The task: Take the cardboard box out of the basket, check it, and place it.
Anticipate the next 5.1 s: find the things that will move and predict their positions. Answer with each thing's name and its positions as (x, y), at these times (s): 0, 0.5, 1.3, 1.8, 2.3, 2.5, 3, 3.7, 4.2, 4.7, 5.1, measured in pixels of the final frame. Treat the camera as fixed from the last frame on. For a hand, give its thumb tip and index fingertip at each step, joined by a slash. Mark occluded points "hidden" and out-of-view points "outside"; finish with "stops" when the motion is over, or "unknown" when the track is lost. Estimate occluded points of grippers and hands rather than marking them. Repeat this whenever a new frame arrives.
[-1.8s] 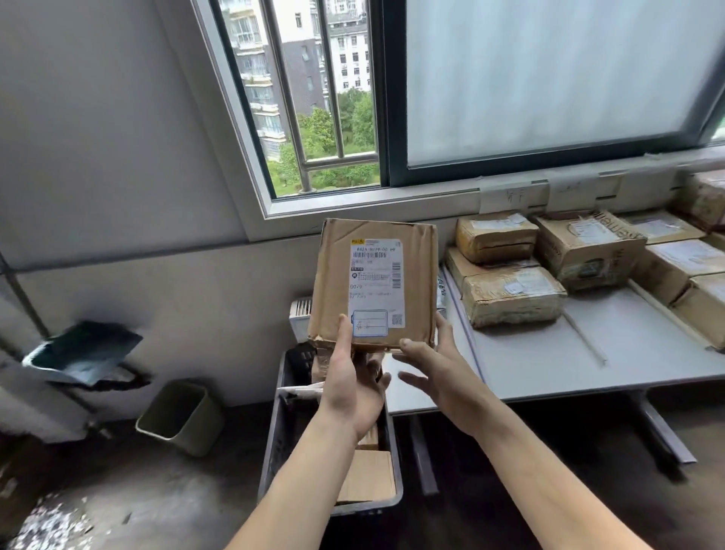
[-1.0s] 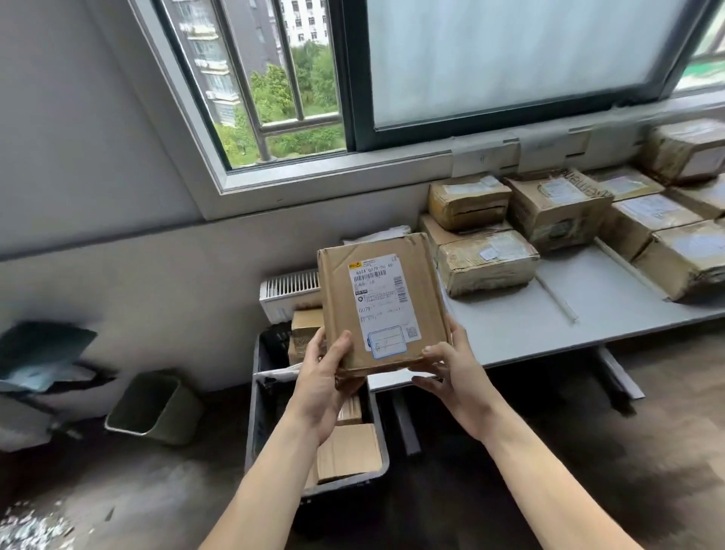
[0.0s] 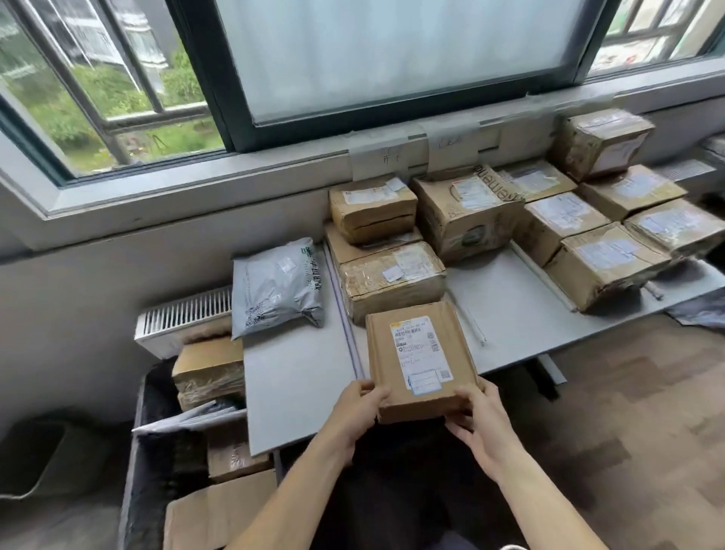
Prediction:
flat cardboard box with white and yellow shipping label: (420, 358) (426, 344) (418, 343) (422, 347) (413, 332) (398, 342) stops
taped cardboard box with handwritten pale yellow label: (211, 370) (211, 370) (211, 370) (211, 370) (211, 370) (211, 370) (211, 370) (211, 370) (219, 361) (154, 358) (174, 332)
left hand: (389, 387)/(383, 386) (414, 366)/(408, 368) (417, 363)/(403, 357) (396, 356)/(385, 350) (399, 361)/(401, 344) (390, 366)/(380, 357) (291, 394)/(294, 391) (211, 359)/(214, 397) (214, 351)/(220, 384) (156, 363)/(159, 384) (183, 362)/(194, 350)
right hand: (453, 387)/(463, 374) (461, 359)/(462, 349) (453, 368)/(459, 360) (441, 386)/(433, 395) (402, 371)/(391, 383) (391, 371)/(381, 380) (314, 391)/(308, 408) (211, 392)/(224, 383) (232, 384)/(241, 376) (213, 375)/(216, 367) (201, 345)/(236, 305)

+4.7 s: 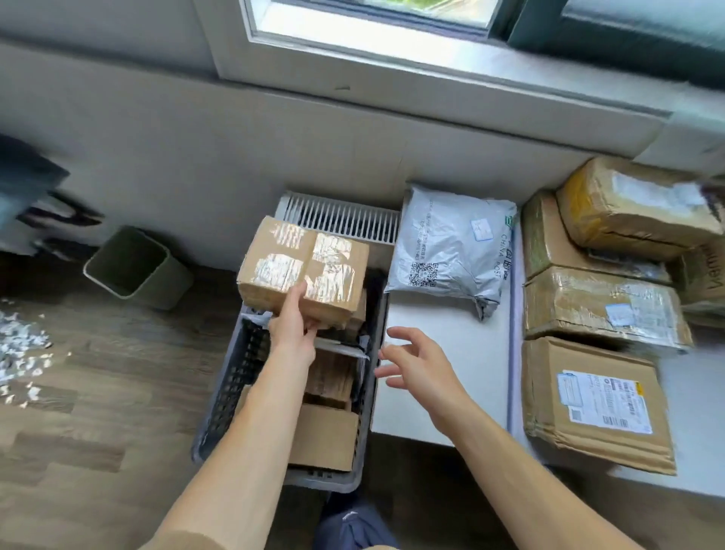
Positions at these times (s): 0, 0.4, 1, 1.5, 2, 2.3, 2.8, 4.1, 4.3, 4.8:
taped cardboard box with handwritten pale yellow label: (304, 270) (422, 323) outside (634, 352) (615, 276) (550, 298) (588, 279) (635, 366) (612, 365) (633, 395)
left hand: (311, 283)/(295, 296) (416, 365)/(418, 343) (700, 406)/(639, 350) (617, 415)/(497, 284) (580, 344)/(533, 262) (546, 364)/(577, 310) (573, 327)/(475, 263) (615, 278)/(454, 131) (608, 291)/(502, 249) (656, 304)/(587, 277)
right hand: (386, 347)/(385, 333) (481, 382)/(481, 301) outside outside (652, 212)/(559, 264) (549, 284)/(507, 279) (626, 319)/(625, 255) outside outside outside/(667, 310)

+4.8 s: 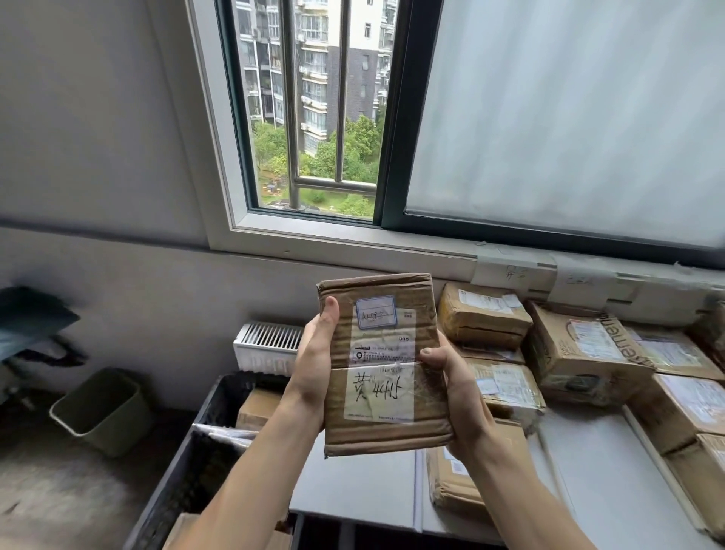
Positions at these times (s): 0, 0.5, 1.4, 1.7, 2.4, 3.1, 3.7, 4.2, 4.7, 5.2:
taped cardboard box with handwritten pale yellow label: (383, 364) (439, 409) (706, 496) outside outside (678, 331) (667, 330) stops
left hand: (342, 298)/(367, 315) (405, 329)/(408, 350) (702, 428)/(699, 430) outside outside/(721, 352) (704, 339)/(705, 329) (705, 350)/(666, 337) (541, 435)/(527, 426) outside/(362, 533) (227, 542)/(243, 535)
right hand: (419, 355)/(401, 326) (483, 405)/(468, 378) outside outside outside (712, 330)/(709, 357) (692, 347)/(690, 363) (545, 432)/(532, 421) outside/(360, 538) (227, 546)/(220, 545)

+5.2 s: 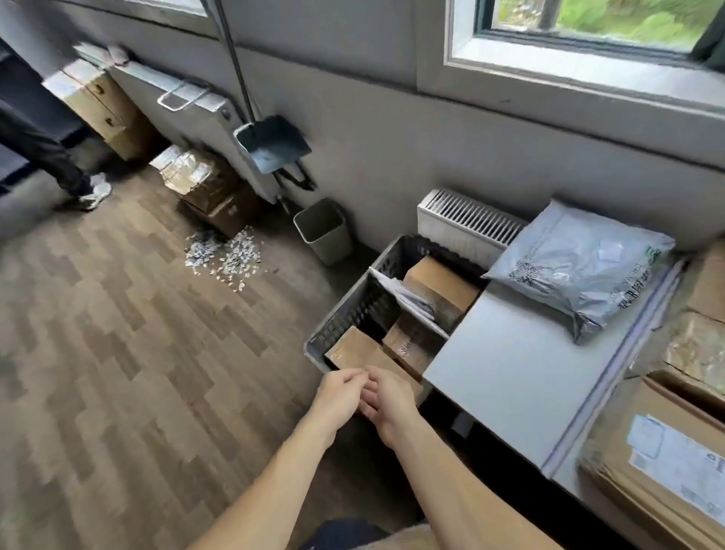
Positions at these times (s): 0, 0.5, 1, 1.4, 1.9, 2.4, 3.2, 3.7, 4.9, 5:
glossy taped cardboard box with wrinkled white label: (441, 290) (441, 290) (441, 290) (441, 290) (441, 290) (441, 282) (412, 247) (399, 147) (348, 93) (356, 102)
left hand: (363, 375)/(376, 377) (349, 320)/(359, 328) (328, 307)/(336, 315) (338, 283)/(342, 290) (405, 250)/(404, 254) (427, 263)/(419, 278) (393, 238)/(398, 241) (365, 131)/(374, 154) (286, 138)/(342, 19) (288, 143)/(332, 17)
right hand: (364, 376)/(360, 372) (356, 323)/(355, 322) (343, 313)/(341, 311) (352, 299)/(351, 298) (428, 278)/(435, 281) (440, 289)/(456, 296) (418, 280)/(430, 270) (446, 187)/(442, 188) (379, 228)/(463, 102) (385, 229)/(471, 114)

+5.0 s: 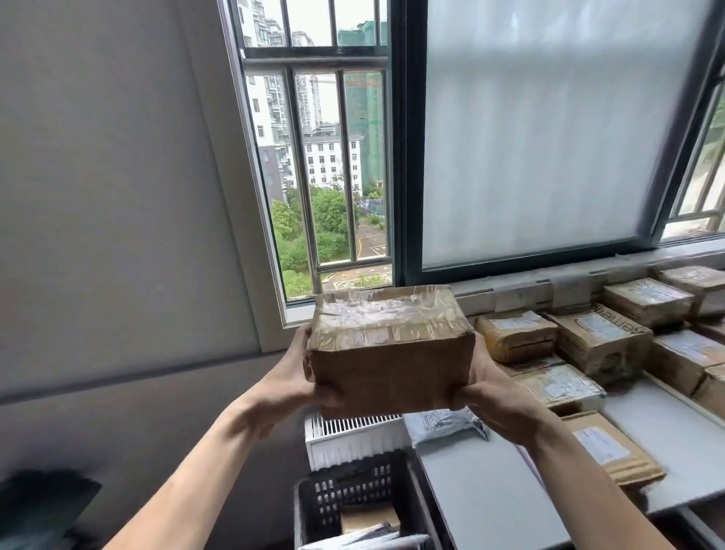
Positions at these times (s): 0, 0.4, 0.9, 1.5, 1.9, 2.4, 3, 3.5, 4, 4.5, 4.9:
glossy taped cardboard box with wrinkled white label: (390, 352) (369, 361) (383, 373) (396, 349) (384, 371) (378, 393) (393, 324) (418, 360) (485, 480) (667, 541) outside
left hand: (337, 409)/(336, 319) (358, 402)/(337, 316) (382, 444)/(401, 363) (379, 369)/(376, 356) (375, 393)/(354, 346) (367, 414)/(386, 323) (366, 306)/(376, 307) (391, 338)/(397, 348) (451, 452)/(467, 471) (645, 506)/(635, 524) outside
right hand: (451, 412)/(440, 331) (423, 382)/(445, 339) (404, 357)/(384, 368) (427, 397)/(438, 348) (421, 403)/(446, 335) (387, 421)/(383, 325) (442, 327)/(412, 315) (474, 361)/(443, 361) (566, 504)/(524, 494) outside outside

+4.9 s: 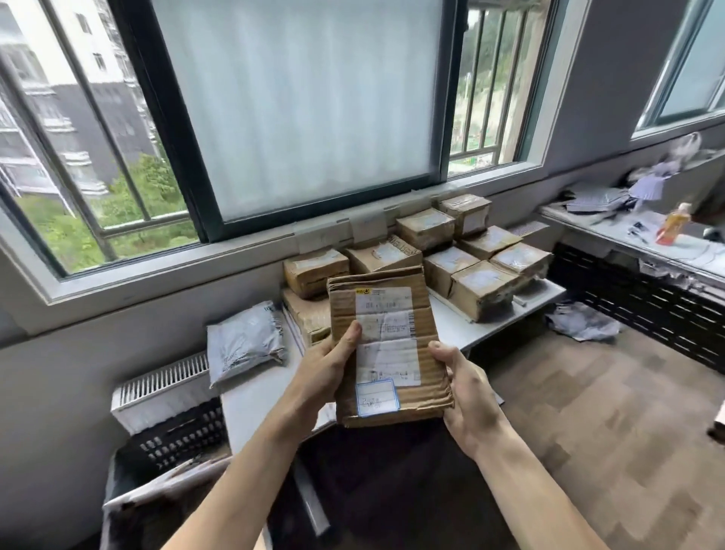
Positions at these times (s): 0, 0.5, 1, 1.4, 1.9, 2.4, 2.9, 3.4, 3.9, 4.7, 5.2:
glossy taped cardboard box with wrinkled white label: (386, 346) (435, 345) (439, 305) (417, 301) (405, 307) (407, 307) (408, 300) (408, 300) (408, 300) (408, 300) hidden
left hand: (359, 323)/(372, 334) (427, 310)/(432, 321) (410, 266)/(407, 280) (412, 293)/(408, 293) (402, 300)/(397, 304) (398, 300)/(397, 307) (400, 290)/(388, 299) (378, 352)/(376, 351) (269, 471)/(268, 468) outside/(156, 548) outside
right hand: (433, 346)/(409, 344) (473, 324)/(460, 328) (462, 279)/(466, 282) (434, 284)/(440, 297) (424, 295)/(429, 304) (422, 300)/(425, 305) (422, 290)/(428, 306) (400, 346)/(395, 355) (299, 446)/(296, 448) (190, 534)/(192, 536) (212, 542)/(225, 541)

